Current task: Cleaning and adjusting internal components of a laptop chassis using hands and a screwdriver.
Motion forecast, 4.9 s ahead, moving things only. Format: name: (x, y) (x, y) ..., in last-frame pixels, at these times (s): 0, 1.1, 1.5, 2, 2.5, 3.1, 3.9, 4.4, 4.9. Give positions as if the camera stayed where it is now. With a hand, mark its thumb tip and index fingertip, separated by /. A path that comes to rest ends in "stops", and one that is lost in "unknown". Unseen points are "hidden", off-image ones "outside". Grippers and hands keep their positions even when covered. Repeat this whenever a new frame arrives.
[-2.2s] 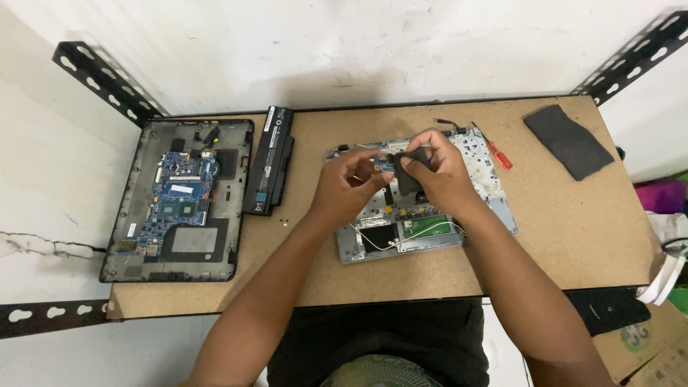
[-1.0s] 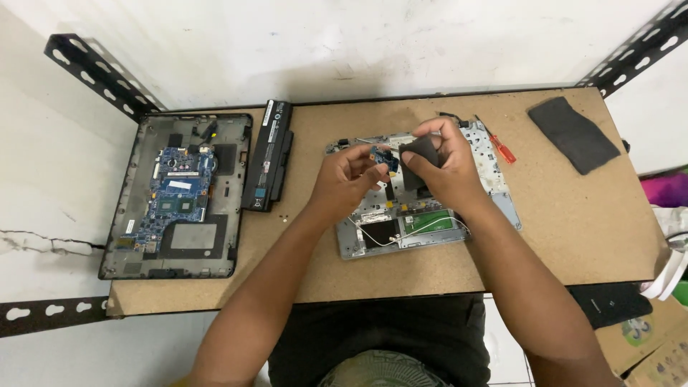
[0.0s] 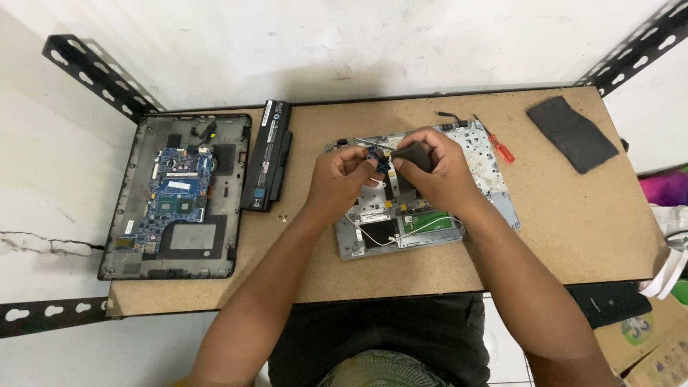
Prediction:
left hand: (373, 163)/(378, 158) (373, 164)/(377, 153) (374, 168)/(379, 151) (369, 169)/(373, 153) (372, 170)/(377, 156) (374, 171)/(381, 155) (379, 172)/(384, 157) (385, 178)/(388, 164) (385, 174)/(386, 159)
right hand: (398, 162)/(398, 148) (393, 164)/(392, 146) (396, 167)/(421, 133) (406, 162)/(405, 142) (397, 167)/(394, 149) (400, 164)/(396, 144) (399, 162)/(398, 143) (402, 161)/(400, 144) (397, 161)/(394, 143)

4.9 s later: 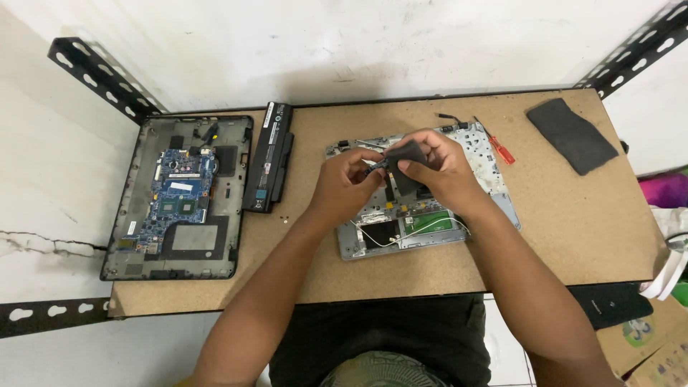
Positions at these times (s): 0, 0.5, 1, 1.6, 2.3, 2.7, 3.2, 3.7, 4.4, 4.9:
right hand: (397, 162)/(394, 144) (395, 167)/(392, 146) (403, 163)/(397, 147) (409, 153)/(407, 137) (394, 171)/(394, 154) (402, 164)/(392, 160) (407, 164)/(395, 162) (408, 163)/(391, 157) (399, 160)/(389, 133) (395, 162)/(391, 153)

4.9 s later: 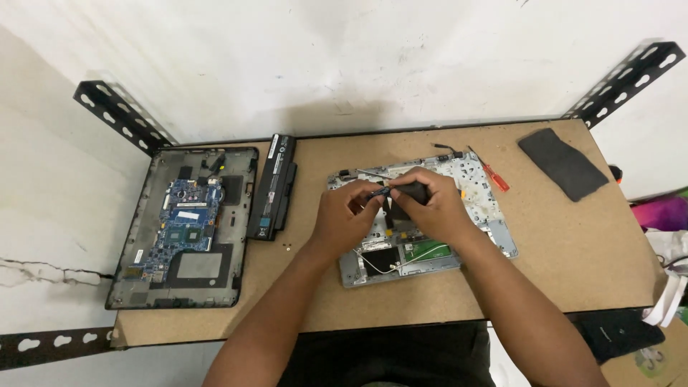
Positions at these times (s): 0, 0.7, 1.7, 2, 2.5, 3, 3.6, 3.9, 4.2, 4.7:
small blue circuit board: (380, 191) (376, 187) (370, 181) (369, 182) (371, 183) (371, 183) (371, 181) (372, 181) (374, 182) (378, 189)
left hand: (382, 197)/(384, 188) (373, 194)/(377, 184) (367, 192)/(370, 182) (368, 192)/(372, 182) (369, 193)/(372, 184) (369, 194)/(371, 184) (367, 189)/(367, 179) (373, 188)/(368, 180) (373, 191)/(367, 186) (378, 198)/(380, 191)
right hand: (393, 192)/(390, 184) (414, 184)/(406, 173) (409, 189)/(399, 181) (400, 188)/(393, 180) (415, 185)/(387, 164) (398, 185)/(388, 169) (395, 184)/(385, 171) (405, 191)/(386, 170) (396, 192)/(398, 164) (394, 193)/(399, 183)

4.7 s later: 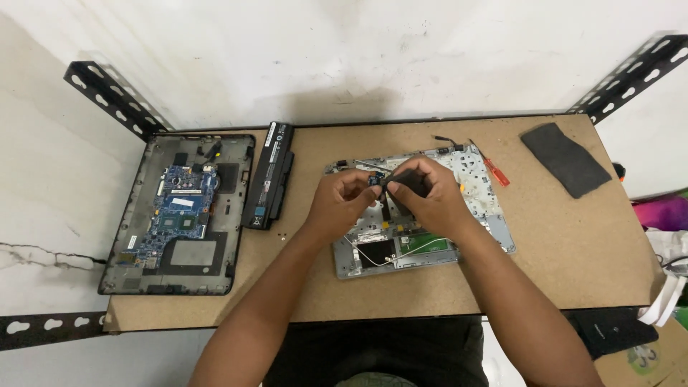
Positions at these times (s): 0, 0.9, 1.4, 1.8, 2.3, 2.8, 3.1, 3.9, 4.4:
right hand: (392, 185)/(397, 175) (392, 188)/(397, 174) (393, 189)/(398, 176) (394, 190)/(396, 178) (392, 190)/(397, 172) (390, 194)/(394, 184) (392, 194)/(395, 184) (390, 196)/(392, 185) (390, 200)/(395, 180)

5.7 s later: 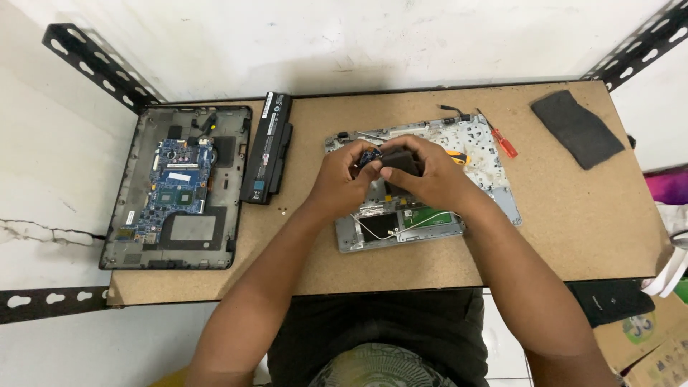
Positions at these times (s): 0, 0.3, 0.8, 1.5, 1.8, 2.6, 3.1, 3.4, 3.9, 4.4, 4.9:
small blue circuit board: (370, 157) (371, 156) (379, 153) (381, 155) (382, 156) (379, 158) (381, 157) (378, 156) (382, 156) stops
left hand: (376, 162)/(383, 159) (381, 159)/(382, 154) (378, 157)/(384, 148) (380, 161)/(383, 145) (381, 163)/(386, 147) stops
right hand: (382, 174)/(384, 151) (387, 166)/(381, 159) (398, 162)/(387, 157) (400, 160)/(391, 153) stops

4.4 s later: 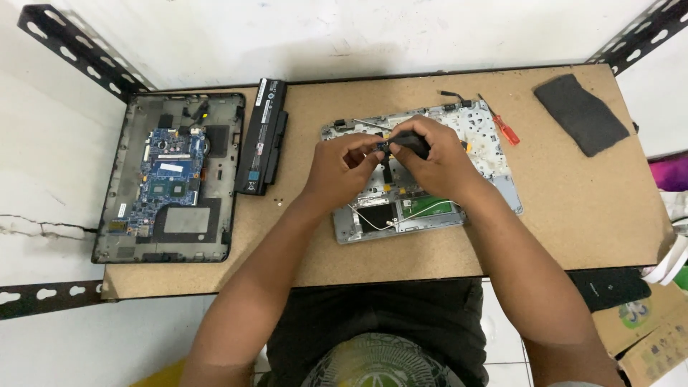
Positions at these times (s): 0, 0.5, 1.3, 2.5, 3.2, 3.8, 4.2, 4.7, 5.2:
right hand: (395, 141)/(388, 138) (397, 145)/(393, 144) (393, 150)/(390, 147) (394, 152)/(390, 146) (391, 148)/(391, 139) (391, 150)/(390, 143) (391, 149)/(390, 141) (394, 151)/(392, 145) (394, 157)/(393, 150)

